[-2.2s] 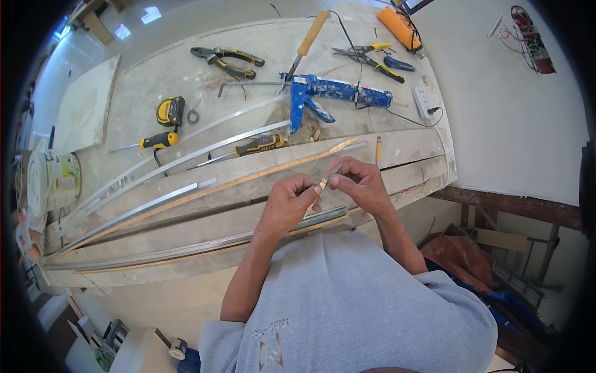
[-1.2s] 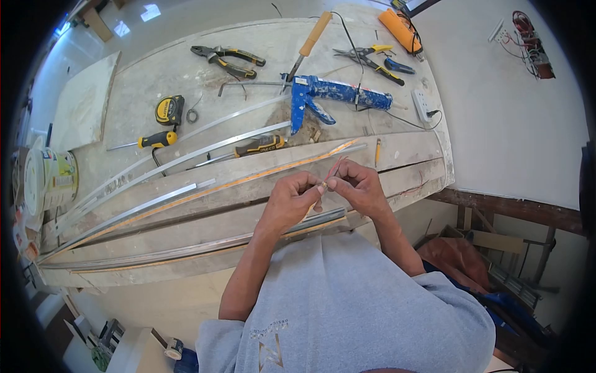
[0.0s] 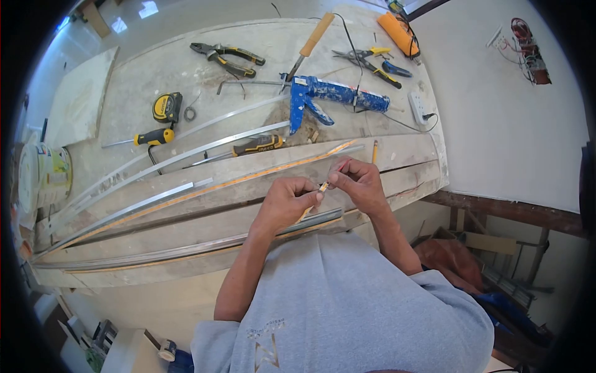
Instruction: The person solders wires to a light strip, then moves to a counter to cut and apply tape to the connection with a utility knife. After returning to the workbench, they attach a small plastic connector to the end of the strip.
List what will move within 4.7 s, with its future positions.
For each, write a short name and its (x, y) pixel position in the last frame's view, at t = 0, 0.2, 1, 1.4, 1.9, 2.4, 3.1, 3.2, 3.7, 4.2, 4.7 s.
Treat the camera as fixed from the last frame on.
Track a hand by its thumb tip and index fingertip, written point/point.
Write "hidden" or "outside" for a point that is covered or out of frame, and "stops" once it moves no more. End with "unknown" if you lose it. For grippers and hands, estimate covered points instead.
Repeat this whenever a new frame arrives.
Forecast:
short LED strip with wires: (319, 194) (318, 193) (319, 194) (315, 195) (312, 198) (313, 198) (317, 199) (317, 199) (321, 194) (333, 220) (335, 227)
left hand: (321, 194)/(317, 198) (322, 194)/(317, 198) (320, 198)/(316, 202) (320, 196)/(317, 195) (317, 192)/(313, 190) (320, 195)/(315, 193) (321, 199)/(317, 196) (320, 198)/(317, 196) (322, 201)/(321, 197) (323, 216)/(326, 216) (330, 221)/(325, 225)
right hand: (331, 175)/(334, 178) (330, 174)/(334, 178) (325, 183)/(331, 184) (352, 192)/(335, 180) (328, 178)/(323, 183) (326, 175)/(325, 183) (336, 181)/(333, 179) (335, 181)/(334, 180) (345, 186)/(342, 186) (363, 203)/(359, 207) (365, 203)/(360, 206)

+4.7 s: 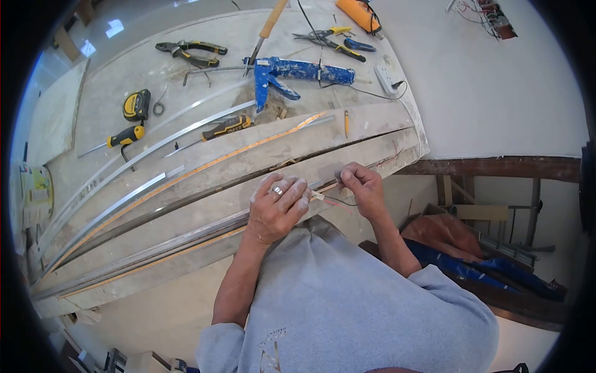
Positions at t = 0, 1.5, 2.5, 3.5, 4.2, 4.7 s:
short LED strip with wires: (315, 195) (310, 169) stops
left hand: (308, 191)/(303, 194) (307, 167)/(307, 164) stops
right hand: (344, 170)/(339, 175) (325, 162)/(325, 159) (321, 159)/(324, 160) (316, 157)/(318, 160) stops

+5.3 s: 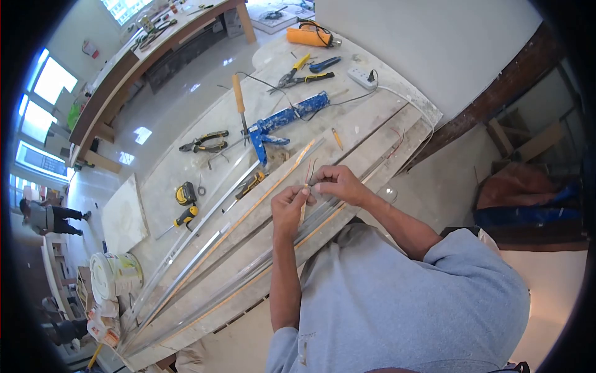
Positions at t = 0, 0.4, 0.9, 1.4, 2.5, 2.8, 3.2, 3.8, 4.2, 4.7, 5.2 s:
short LED strip with wires: (305, 194) (307, 195) (306, 198) (308, 199) (304, 206) (304, 206) (304, 206) (304, 206) hidden hidden hidden
left hand: (307, 187)/(310, 189) (309, 188)/(312, 190) (307, 193)/(309, 194) (309, 193)/(311, 193) (274, 250)/(264, 238) (296, 240)/(287, 228) (282, 235)/(278, 226) (285, 225)/(279, 221) (295, 262)/(281, 260) (345, 320)/(349, 314) outside
right hand: (317, 186)/(314, 183) (309, 183)/(310, 182) (309, 182)/(314, 184) (309, 185)/(311, 184) (349, 224)/(349, 220) (340, 214)/(339, 206) (340, 226)/(340, 221) (352, 223)/(346, 218) (366, 238)/(358, 236) (346, 293)/(343, 284) (286, 300)/(281, 292)

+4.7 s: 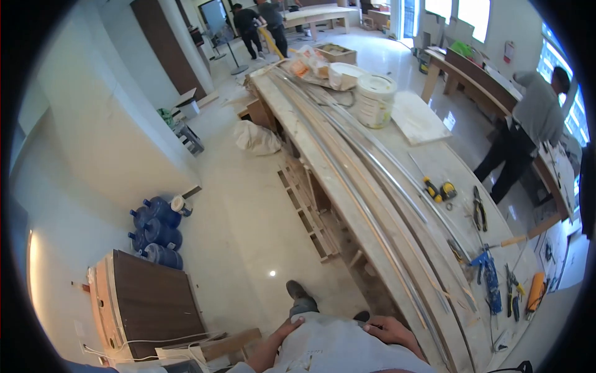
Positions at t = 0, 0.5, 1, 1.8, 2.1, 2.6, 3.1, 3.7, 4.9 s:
roll of masking tape: hidden hidden (113, 342) (113, 342) (111, 342) (104, 318) (120, 301) (181, 267) (288, 208)
left hand: (301, 314)/(298, 316) (218, 270)/(220, 273) (206, 292)/(210, 300) (124, 310)/(124, 314) (112, 339)/(109, 338) (100, 320)/(101, 321) (115, 298)/(119, 303) (173, 270)/(176, 273) (301, 202)/(300, 202)
right hand: (366, 326)/(367, 324) (326, 261)/(334, 258) (260, 217)/(263, 213) (180, 224)/(180, 223) (172, 237)/(174, 234) (111, 276)/(114, 274) (114, 302)/(114, 304) (170, 274)/(168, 278) (354, 230)/(356, 236)

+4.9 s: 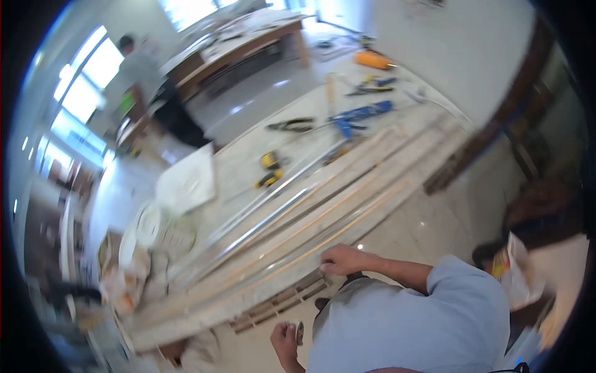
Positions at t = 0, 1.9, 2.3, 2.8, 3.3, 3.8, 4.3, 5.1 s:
roll of masking tape: (299, 333) hidden outside outside outside outside outside outside
blue utility knife: (385, 82) (357, 204) (320, 341) outside outside outside outside outside
left hand: (292, 321)/(291, 322) outside/(338, 371) outside outside unknown
right hand: (324, 267)/(328, 262) (371, 237)/(348, 233) outside outside unknown

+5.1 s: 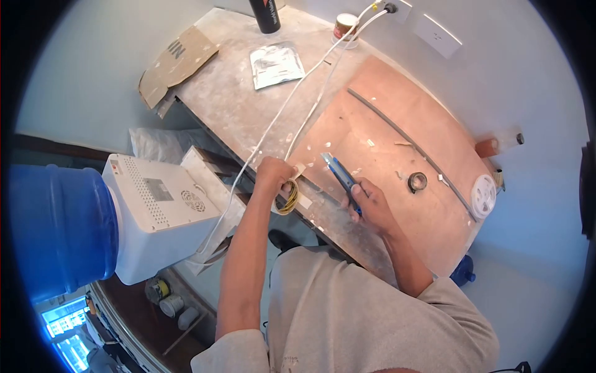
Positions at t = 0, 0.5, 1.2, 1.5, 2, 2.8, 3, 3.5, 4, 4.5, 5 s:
roll of masking tape: (285, 196) (286, 198) (286, 197) (286, 196) (285, 196) (285, 196) (285, 196) (284, 196) (275, 218) (252, 310) (255, 319)
blue utility knife: (343, 179) (321, 182) (310, 175) (308, 175) (307, 175) (308, 176) (308, 176) (318, 182) (354, 151) (361, 159) (361, 159)
left hand: (293, 168)/(288, 174) (292, 166)/(289, 177) (292, 166)/(289, 176) (291, 167)/(289, 175) (292, 167)/(290, 173) (290, 166)/(287, 171) (289, 166)/(286, 171) (290, 165)/(288, 170) (280, 186)/(281, 193) (240, 287)/(245, 289) (235, 299)/(242, 300)
right hand: (353, 185)/(345, 185) (328, 194)/(320, 170) (322, 186)/(311, 162) (321, 186)/(311, 163) (322, 186)/(311, 162) (323, 189)/(312, 164) (324, 190)/(312, 166) (333, 194)/(322, 171) (367, 171)/(361, 144) (304, 167)/(294, 155) (299, 159)/(298, 154)

